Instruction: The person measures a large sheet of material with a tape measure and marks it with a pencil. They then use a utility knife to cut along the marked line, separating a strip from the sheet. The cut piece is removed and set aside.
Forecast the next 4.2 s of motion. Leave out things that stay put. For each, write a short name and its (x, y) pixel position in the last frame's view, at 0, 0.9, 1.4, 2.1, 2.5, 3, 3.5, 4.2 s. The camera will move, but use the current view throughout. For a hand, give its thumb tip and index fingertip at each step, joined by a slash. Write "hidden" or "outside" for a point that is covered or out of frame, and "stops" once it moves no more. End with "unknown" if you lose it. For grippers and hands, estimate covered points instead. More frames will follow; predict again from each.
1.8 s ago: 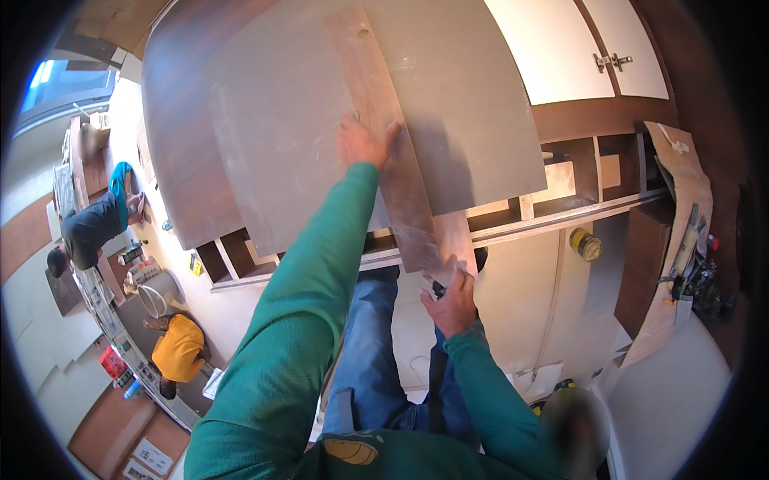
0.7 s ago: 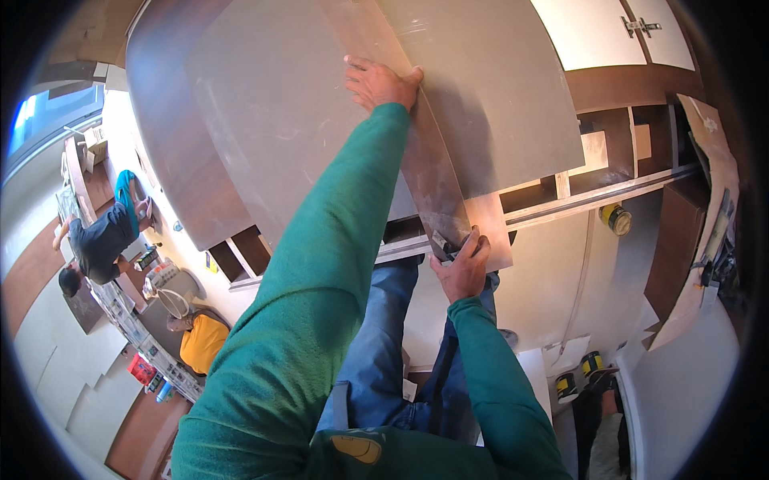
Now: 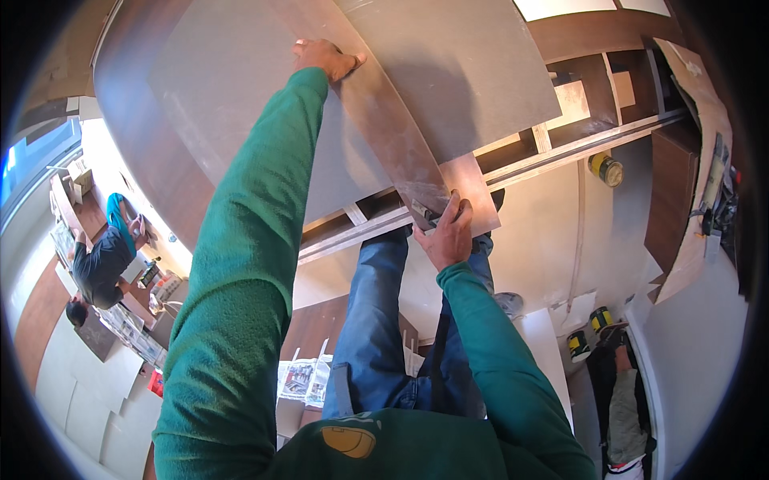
long wooden straightedge plank with a hole: (361, 82) (370, 79) (369, 82) (382, 56) (369, 55) (372, 53) (377, 50) (371, 61)
left hand: (364, 57)/(330, 57) (360, 62)/(330, 51) (361, 58)/(325, 46) (362, 57)/(315, 46) (369, 64)/(318, 49) (362, 61)/(322, 48) stops
right hand: (419, 227)/(459, 190) (421, 229)/(459, 196) (425, 232)/(463, 198) (435, 226)/(470, 193) (428, 231)/(469, 198) (429, 231)/(471, 198) (445, 236)/(476, 202) (429, 237)/(468, 202)

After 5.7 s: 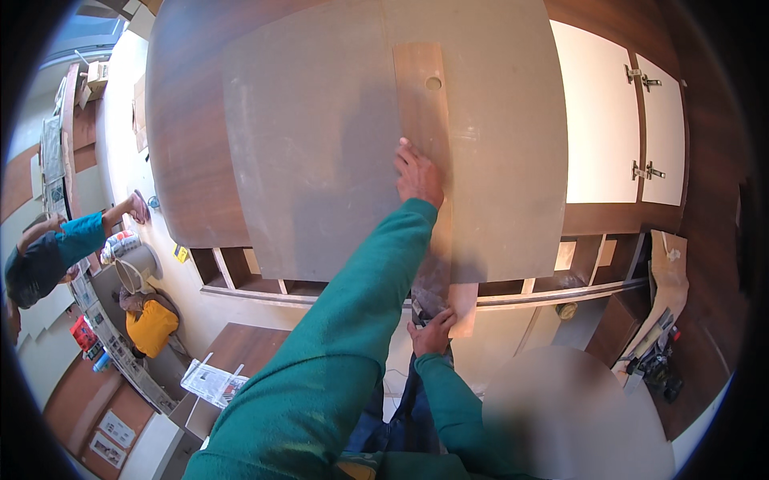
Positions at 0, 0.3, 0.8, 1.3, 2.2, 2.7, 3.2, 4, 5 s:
black utility knife: (422, 313) (423, 314) (422, 312) (511, 285) (539, 193) (510, 306) (472, 214) (515, 162) (453, 130)
left hand: (426, 179)/(404, 145) (430, 177)/(422, 135) (440, 212)/(438, 143) (439, 192)/(436, 144) (436, 214)/(433, 142) (436, 217)/(432, 140) stops
right hand: (410, 323)/(452, 310) (412, 321)/(453, 308) (415, 321)/(451, 306) (506, 279)/(505, 283) (530, 205)/(525, 212) (517, 297)/(508, 301) (466, 223)/(471, 229) (507, 156)/(512, 165) (444, 144)/(459, 141)

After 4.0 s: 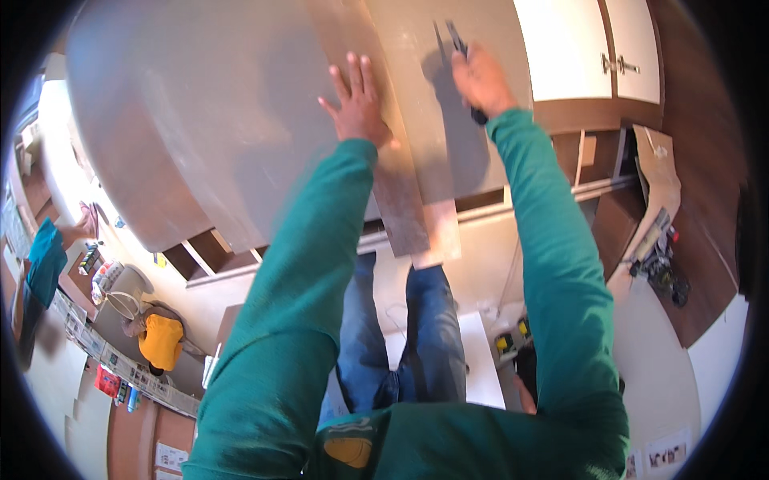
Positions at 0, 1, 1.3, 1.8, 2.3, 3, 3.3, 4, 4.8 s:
black utility knife: (465, 62) (385, 44) (384, 42) (408, 71) (386, 44) (384, 44) (380, 36) (393, 76) (424, 192)
right hand: (454, 57)/(463, 67) (378, 59)/(396, 54) (369, 64)/(388, 64) (400, 65)/(397, 70) (380, 58)/(394, 59) (371, 59)/(390, 60) (369, 62)/(382, 65) (388, 101)/(403, 88) (425, 210)/(430, 204)

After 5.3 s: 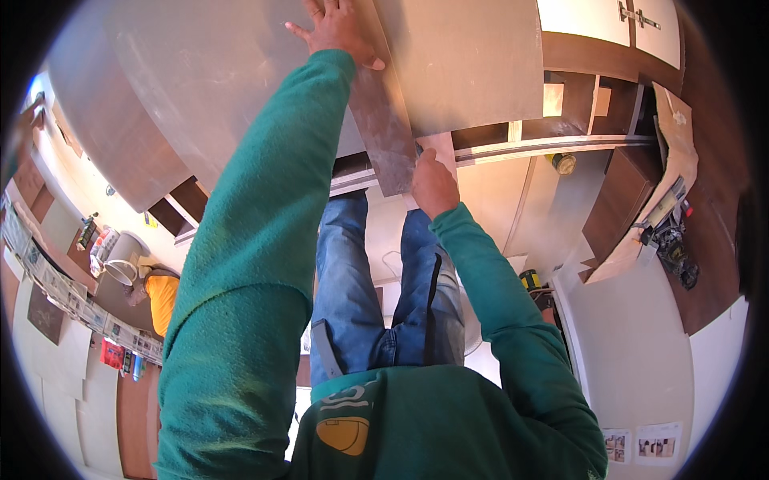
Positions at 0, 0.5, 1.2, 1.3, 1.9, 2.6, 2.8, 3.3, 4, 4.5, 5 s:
black utility knife: (421, 152) (432, 146) outside outside outside (425, 171) (432, 147) outside outside (405, 84) (422, 161)
right hand: (422, 172)/(428, 163) (425, 155)/(434, 146) outside outside (372, 12)/(382, 9) (426, 190)/(433, 183) (428, 164)/(438, 156) outside outside (406, 98)/(415, 93) (423, 179)/(430, 170)

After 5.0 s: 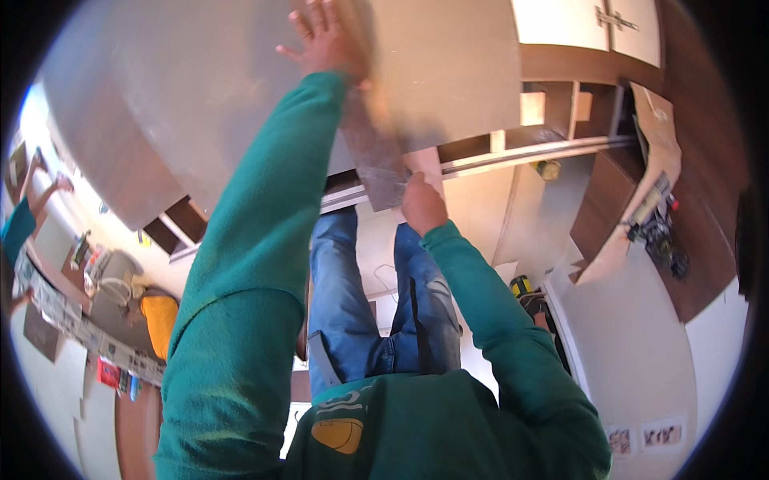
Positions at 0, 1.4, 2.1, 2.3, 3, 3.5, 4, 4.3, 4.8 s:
long wooden straightedge plank with a hole: (341, 50) (339, 39) (325, 25) (320, 26) (322, 25) (324, 42) (324, 46) (343, 37) (525, 95)
black utility knife: (410, 175) (545, 111) outside outside (372, 42) (447, 187) (372, 136) (377, 139) (476, 163)
left hand: (362, 68)/(322, 1) (359, 88)/(325, 4) (365, 88)/(327, 5) (366, 88)/(330, 6) (350, 60)/outside (353, 57)/(335, 1) (305, 195)/(301, 189) (280, 219)/(275, 215) (320, 226)/(316, 223)
right hand: (411, 192)/(418, 184) (539, 119)/(548, 123) outside/(374, 4) outside/(369, 2) (375, 60)/(386, 57) (432, 195)/(442, 189) (352, 164)/(402, 125) (362, 167)/(406, 131) (462, 197)/(501, 159)

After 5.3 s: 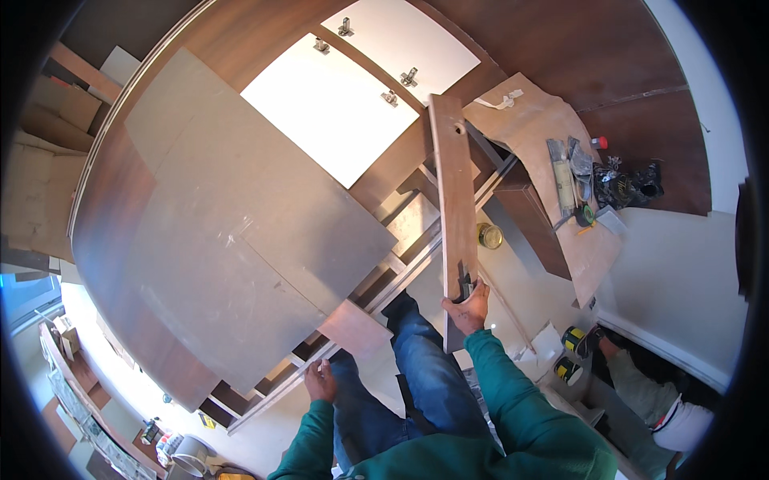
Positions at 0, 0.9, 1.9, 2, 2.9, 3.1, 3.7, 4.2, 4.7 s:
long wooden straightedge plank with a hole: (457, 210) (439, 212) (432, 211) (426, 218) (352, 257) stops
black utility knife: (465, 286) (462, 255) (468, 258) (466, 263) (359, 324) (358, 323) (361, 318) (360, 308) (349, 289)
large grey laminate sheet: (234, 234) (234, 234) (248, 244) (249, 242) (247, 240) (245, 240) (247, 250) (245, 251) (241, 283)
left hand: (324, 361)/(321, 363) (331, 346)/(336, 352) (226, 363)/(229, 371) (216, 359)/(219, 368) (190, 331)/(188, 341) (185, 332)/(190, 340) (176, 338)/(184, 339) (192, 354)/(199, 353) (220, 385)/(226, 379)
right hand: (446, 301)/(478, 278) (439, 265)/(469, 250) (453, 265)/(485, 249) (449, 267)/(475, 256) (352, 303)/(355, 309) (351, 303)/(353, 311) (355, 292)/(357, 285) (348, 287)/(355, 278) (330, 282)/(338, 274)

